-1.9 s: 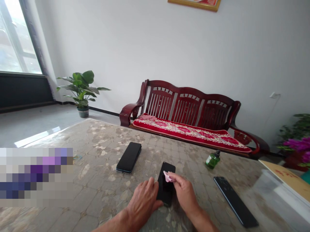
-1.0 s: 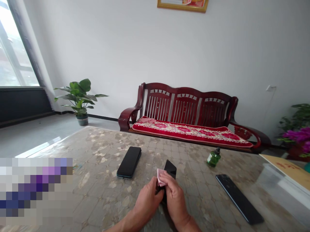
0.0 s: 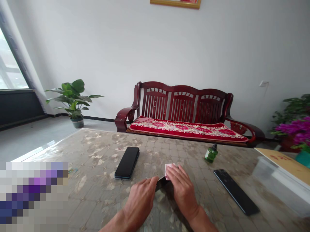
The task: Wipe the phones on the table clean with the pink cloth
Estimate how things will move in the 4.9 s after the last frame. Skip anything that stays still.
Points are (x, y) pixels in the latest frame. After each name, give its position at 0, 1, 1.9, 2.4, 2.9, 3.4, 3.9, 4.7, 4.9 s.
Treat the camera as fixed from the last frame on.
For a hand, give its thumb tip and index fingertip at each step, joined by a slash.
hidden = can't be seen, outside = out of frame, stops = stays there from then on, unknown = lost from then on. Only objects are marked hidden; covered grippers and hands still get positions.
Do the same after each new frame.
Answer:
pink cloth: (168, 170) (178, 163) (170, 162) (169, 165) (167, 169) (173, 168) (174, 167) (170, 172) (170, 172)
silver-backed phone: (161, 183) (165, 179) (160, 176) (162, 178) (157, 177) (160, 175) (170, 190) (170, 195) (170, 195)
left hand: (152, 186)/(158, 184) (154, 185)/(157, 183) (158, 178)/(156, 182) (159, 178)/(160, 174) (153, 170)/(148, 178) (155, 173)/(153, 175) (166, 210)/(177, 195) (173, 228)/(179, 204) (173, 227)/(178, 204)
right hand: (173, 178)/(165, 169) (179, 164)/(176, 161) (175, 170)/(170, 161) (172, 168)/(169, 163) (170, 175)/(164, 167) (174, 167)/(170, 171) (177, 167)/(173, 164) (173, 174)/(167, 169) (173, 174)/(166, 170)

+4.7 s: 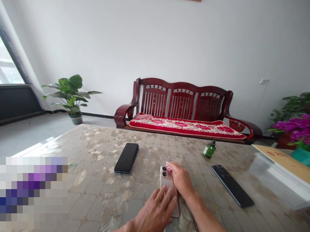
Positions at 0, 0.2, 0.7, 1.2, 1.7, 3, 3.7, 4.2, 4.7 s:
pink cloth: (169, 168) (168, 168) (166, 166) (165, 180) (168, 185) (167, 169) (167, 172) (168, 173) (166, 166)
left hand: (170, 220)/(176, 198) (170, 218)/(176, 198) (173, 214)/(174, 202) (171, 217)/(173, 207) (171, 210)/(172, 205) (171, 215)/(172, 206) (172, 213)/(171, 209) stops
right hand: (172, 169)/(165, 165) (171, 170)/(165, 166) (170, 170)/(163, 166) (171, 185)/(161, 180) (173, 191)/(163, 184) (171, 175)/(163, 170) (170, 178)/(162, 172) (172, 180)/(163, 173) (169, 172)/(161, 167)

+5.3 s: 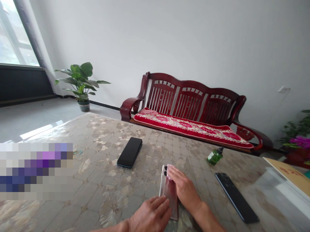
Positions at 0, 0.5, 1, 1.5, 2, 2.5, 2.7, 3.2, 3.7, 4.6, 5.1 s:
pink cloth: (170, 171) (172, 182) (171, 202) (171, 205) (181, 183) (174, 171) (171, 169) (167, 164) (165, 166) (170, 167) (166, 167)
silver-backed phone: (169, 191) (169, 192) (169, 190) (166, 193) (171, 183) (165, 183) stops
right hand: (173, 178)/(165, 171) (177, 189)/(167, 181) (178, 217)/(167, 202) (174, 218)/(166, 207) (187, 188)/(177, 182) (177, 177)/(169, 170) (174, 176)/(166, 171) (170, 170)/(162, 165) (169, 172)/(160, 167) (173, 173)/(164, 170) (169, 173)/(160, 169)

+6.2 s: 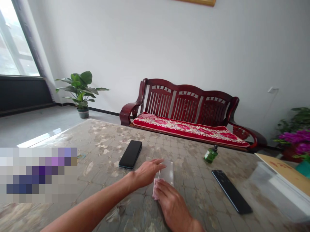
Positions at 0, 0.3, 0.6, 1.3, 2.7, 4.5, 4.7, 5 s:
pink cloth: (156, 189) (159, 192) (175, 180) (169, 172) (165, 170) (172, 169) (174, 166) (179, 166)
silver-backed phone: (165, 179) (167, 178) (163, 171) (168, 187) (167, 187) hidden (168, 185) (168, 181)
left hand: (156, 172)/(165, 170) (162, 173)/(174, 169) (155, 175)/(158, 169) (166, 209)/(168, 198) (166, 209)/(168, 194) unknown
right hand: (160, 197)/(151, 188) (163, 200)/(153, 198) (180, 184)/(169, 181) (172, 178)/(164, 171) (167, 176)/(160, 175) (171, 176)/(168, 169) (170, 171)/(171, 163) (181, 187)/(175, 173)

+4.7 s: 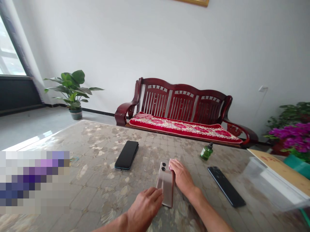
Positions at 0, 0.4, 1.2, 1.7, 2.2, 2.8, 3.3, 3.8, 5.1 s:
pink cloth: (171, 164) (176, 165) (176, 165) (176, 165) (176, 165) (176, 165) (176, 165) (176, 165) (179, 168)
silver-backed phone: (165, 184) (165, 179) (160, 173) (152, 173) (185, 177) (221, 182) (221, 183) (226, 185) (226, 185)
left hand: (159, 206)/(164, 202) (159, 194)/(163, 193) (163, 173)/(163, 177) (157, 174)/(157, 172) (168, 204)/(173, 183) (156, 197)/(166, 193) (156, 197)/(166, 194) (148, 180)/(155, 167) (128, 147)/(126, 145)
right hand: (167, 170)/(168, 162) (178, 185)/(172, 171) (160, 175)/(156, 173) (155, 171)/(162, 160) unknown

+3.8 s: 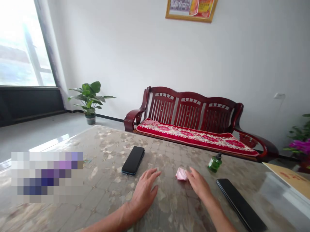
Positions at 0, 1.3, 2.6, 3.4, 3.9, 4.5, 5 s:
pink cloth: (181, 174) (185, 178) (186, 173) (173, 179) (170, 173) (165, 182) (164, 177)
black phone: (133, 160) (133, 158) (172, 194) stops
left hand: (152, 188)/(160, 175) (135, 153)/(133, 150) (164, 213)/(170, 184) (170, 221)/(175, 209) (174, 217)/(175, 210) (174, 218)/(174, 212) (173, 219)/(174, 213)
right hand: (187, 171)/(188, 169) (185, 178)/(185, 180) (187, 173)/(184, 171) (179, 186)/(169, 183) (178, 180)/(168, 173) (175, 192)/(163, 183) (174, 185)/(163, 180)

